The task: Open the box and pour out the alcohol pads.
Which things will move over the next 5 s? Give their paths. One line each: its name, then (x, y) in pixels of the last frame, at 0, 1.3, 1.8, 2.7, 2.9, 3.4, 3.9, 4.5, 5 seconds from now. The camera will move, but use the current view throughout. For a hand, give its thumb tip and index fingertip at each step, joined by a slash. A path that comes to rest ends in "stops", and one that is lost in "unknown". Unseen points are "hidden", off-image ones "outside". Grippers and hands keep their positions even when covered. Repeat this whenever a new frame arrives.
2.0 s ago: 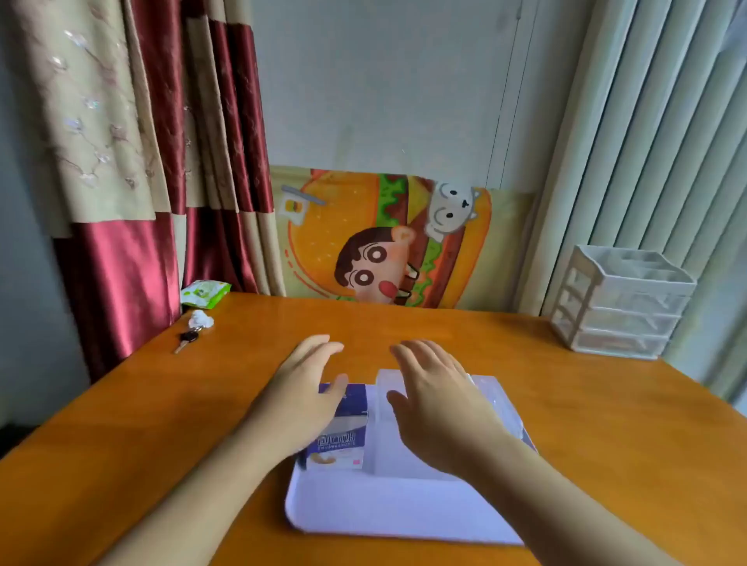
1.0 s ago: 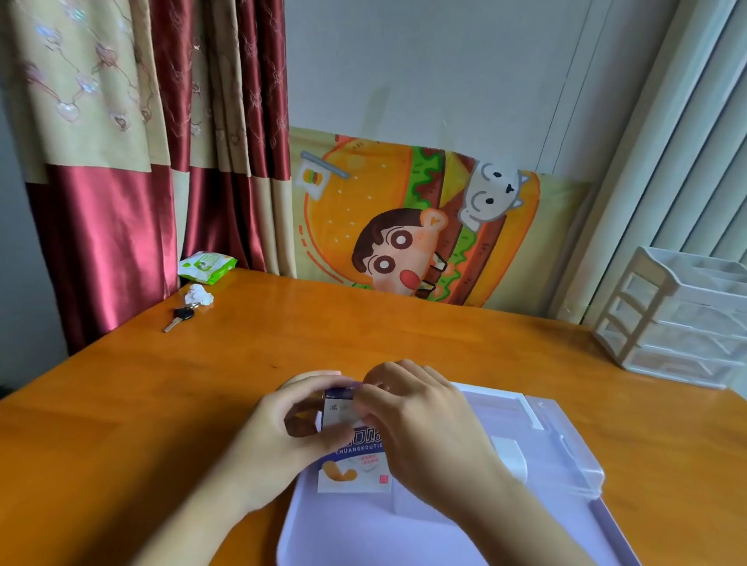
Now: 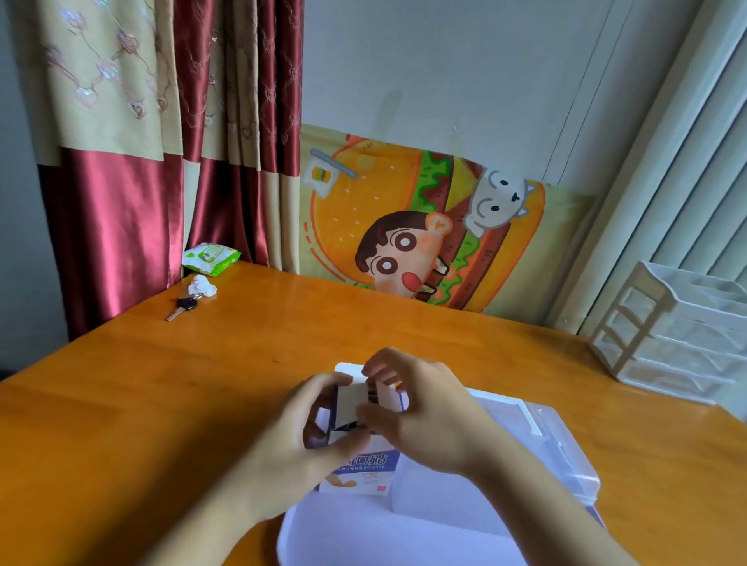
blue and white cardboard box: (360, 443) (365, 453) (353, 428) (345, 425) (346, 426) (345, 421) (347, 410) (350, 381) (334, 369)
pile of alcohol pad packets: hidden (363, 423) (368, 423) (360, 429) (364, 429) (359, 434) (360, 418) (353, 445) (319, 488)
left hand: (367, 436)/(359, 384) (371, 472)/(370, 404) (369, 463)/(357, 388) (365, 458)/(355, 385) (368, 463)/(356, 383) (359, 462)/(358, 383) (360, 437)/(360, 378) (303, 420)/(335, 358) (281, 418)/(314, 344)
right hand: (363, 398)/(361, 374) (377, 398)/(388, 411) (349, 432)/(365, 404) (366, 431)/(353, 400) (368, 425)/(355, 402) (395, 439)/(377, 433) (419, 448)/(392, 436) (404, 446)/(386, 453) (365, 539)/(345, 491)

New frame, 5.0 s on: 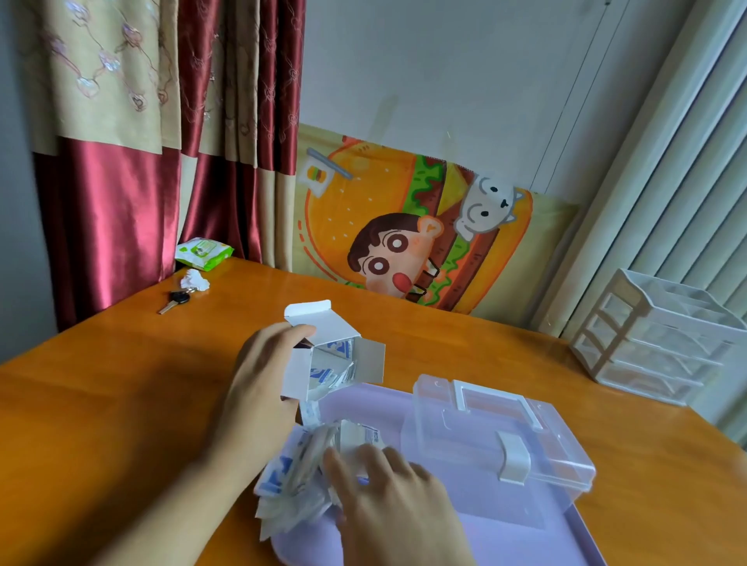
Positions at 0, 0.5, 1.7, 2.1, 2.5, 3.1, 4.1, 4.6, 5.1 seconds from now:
blue and white cardboard box: (329, 362) (346, 366) (354, 366) (356, 364) (360, 371) (318, 351) (307, 342) (281, 350) (253, 357)
handful of alcohol pad packets: (331, 368) (350, 374) (362, 382) (352, 394) (358, 405) (340, 394) (330, 443) hidden hidden
left hand: (275, 409)/(309, 338) (315, 404)/(330, 343) (314, 411)/(340, 345) (303, 419)/(347, 356) (306, 425)/(353, 361) (265, 400)/(301, 332) (296, 374)/(281, 318) unknown
right hand: (355, 523)/(337, 478) (352, 406)/(356, 349) (337, 398)/(350, 347) (343, 401)/(335, 362) (366, 407)/(369, 423) (379, 463)/(341, 416) (370, 430)/(339, 413) unknown

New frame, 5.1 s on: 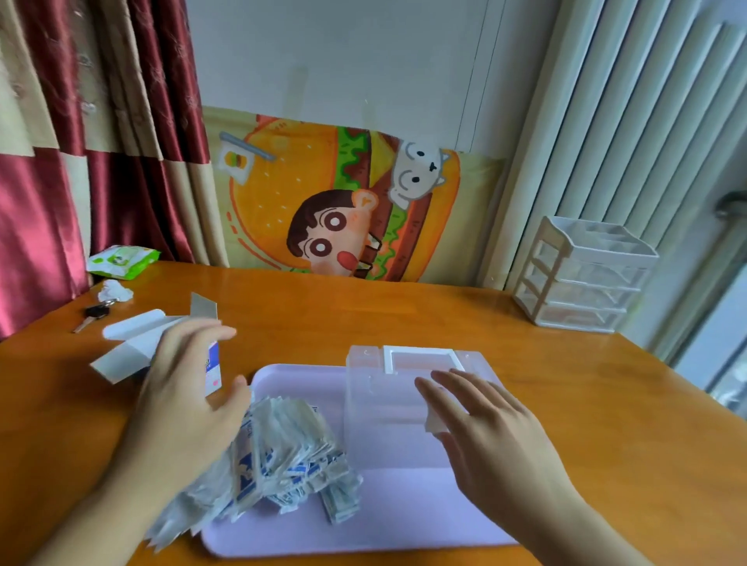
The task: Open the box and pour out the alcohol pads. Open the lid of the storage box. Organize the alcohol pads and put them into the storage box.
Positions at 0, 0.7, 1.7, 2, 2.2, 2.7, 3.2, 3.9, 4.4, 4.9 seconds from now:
clear plastic storage box with lid: (414, 408) (449, 405) (434, 396) stops
small stack of alcohol pad packets: (136, 490) (136, 490) (136, 490) (136, 490) (134, 487) (140, 471) (284, 352) (281, 375) (282, 371) (269, 365)
left hand: (240, 386)/(232, 335) (417, 447)/(372, 333) (377, 387)/(346, 343) (198, 388)/(182, 407) (159, 454)/(103, 467) (154, 441)/(144, 431) (289, 338)/(283, 347) (266, 353)/(268, 370) (258, 339)/(269, 357) (269, 347)/(261, 382)
right hand: (449, 451)/(428, 390) (460, 289)/(459, 289) (474, 369)/(469, 356) (426, 373)/(420, 361) (382, 393)/(370, 379) (340, 444)/(325, 428) (269, 366)/(284, 369) (283, 370)/(283, 384) (292, 365)/(288, 386) (266, 386)/(282, 399)

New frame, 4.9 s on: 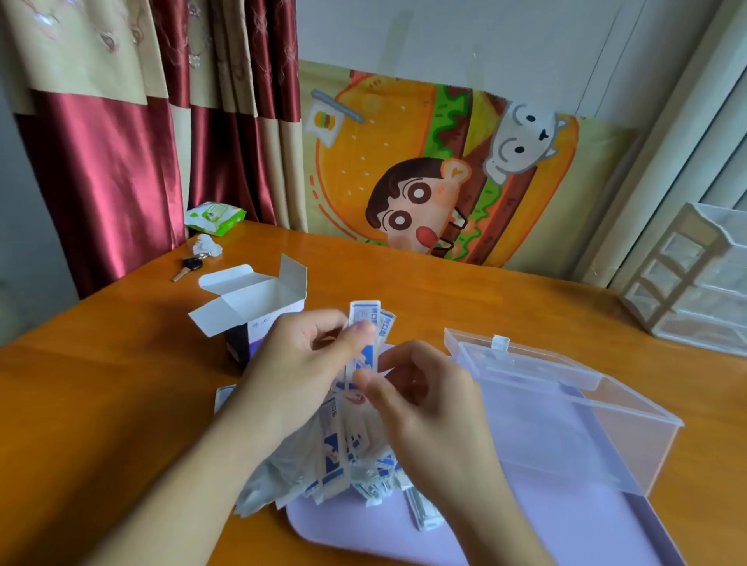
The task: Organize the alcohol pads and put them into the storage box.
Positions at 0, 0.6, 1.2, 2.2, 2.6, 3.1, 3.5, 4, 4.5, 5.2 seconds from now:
small stack of alcohol pad packets: (364, 344) (308, 336) (359, 329) (347, 338) (350, 347) (329, 354) (329, 322) (336, 354) (352, 350) (313, 333)
left hand: (367, 325)/(355, 362) (307, 318)/(327, 316) (381, 335)/(370, 361) (386, 359)/(379, 363) (391, 364)/(396, 363) (363, 319)/(353, 362) (364, 336)/(352, 354) (361, 347)/(346, 378) (356, 335)/(372, 366) (311, 318)/(336, 328)
right hand: (363, 369)/(380, 387) (345, 422)/(328, 422) (375, 369)/(361, 359) (408, 350)/(404, 343) (396, 350)/(386, 350) (421, 358)/(400, 344) (404, 356)/(411, 355) (387, 359)/(409, 394) (399, 367)/(389, 368) (349, 414)/(361, 367)

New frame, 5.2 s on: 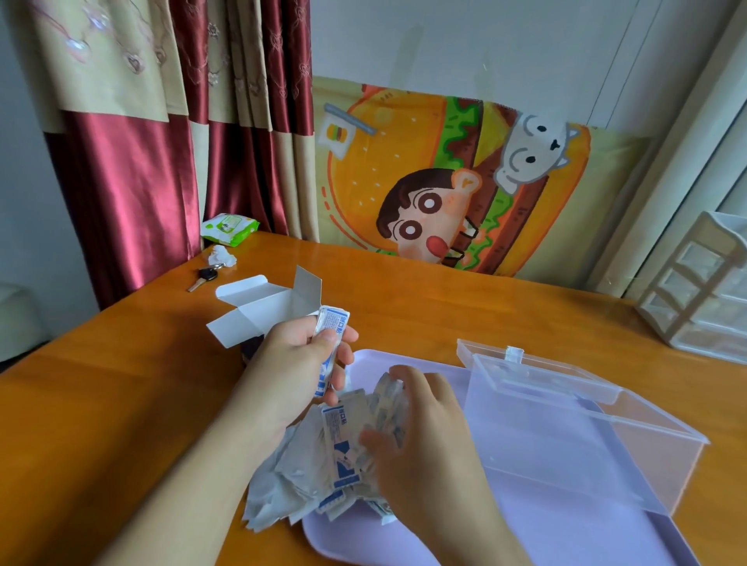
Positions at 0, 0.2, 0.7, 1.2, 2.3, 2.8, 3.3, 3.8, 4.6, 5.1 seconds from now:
small stack of alcohol pad packets: (329, 344) (329, 344) (319, 343) (309, 335) (314, 336) (316, 340) (347, 361) (305, 347) (351, 384) (328, 347)
left hand: (328, 329)/(352, 339) (327, 331)/(351, 340) (318, 331)/(342, 339) (309, 321)/(332, 326) (315, 326)/(337, 333) (319, 324)/(338, 336) (352, 341)/(378, 357) (310, 328)/(329, 335) (381, 325)/(384, 378) (339, 324)/(350, 349)
right hand: (366, 426)/(377, 379) (397, 406)/(387, 385) (384, 411)/(375, 360) (349, 427)/(323, 424) (350, 460)/(344, 468) (387, 388)/(378, 390) (380, 407)/(360, 364) (338, 455)/(326, 370) (428, 368)/(416, 366) (376, 425)/(352, 395)

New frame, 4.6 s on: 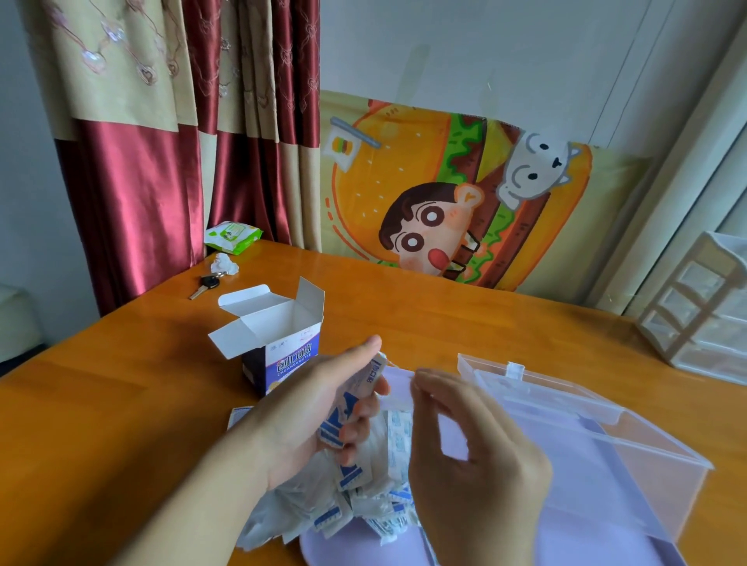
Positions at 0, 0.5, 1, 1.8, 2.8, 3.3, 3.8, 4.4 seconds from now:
small stack of alcohol pad packets: (353, 399) (330, 360) (323, 358) (369, 396) (300, 354) (293, 350) (244, 326) (231, 320)
left hand: (385, 341)/(386, 394) (342, 338)/(352, 363) (334, 334)/(341, 359) (389, 347)/(393, 402) (309, 318)/(327, 333) (302, 312)/(318, 333) (240, 285)/(268, 305) (227, 275)/(254, 295)
right hand: (432, 385)/(420, 383) (377, 442)/(353, 411) (344, 468)/(337, 472) (401, 398)/(387, 403) (454, 381)/(432, 400) (331, 538)/(338, 515) (275, 450)/(272, 432) (220, 464)/(221, 424)

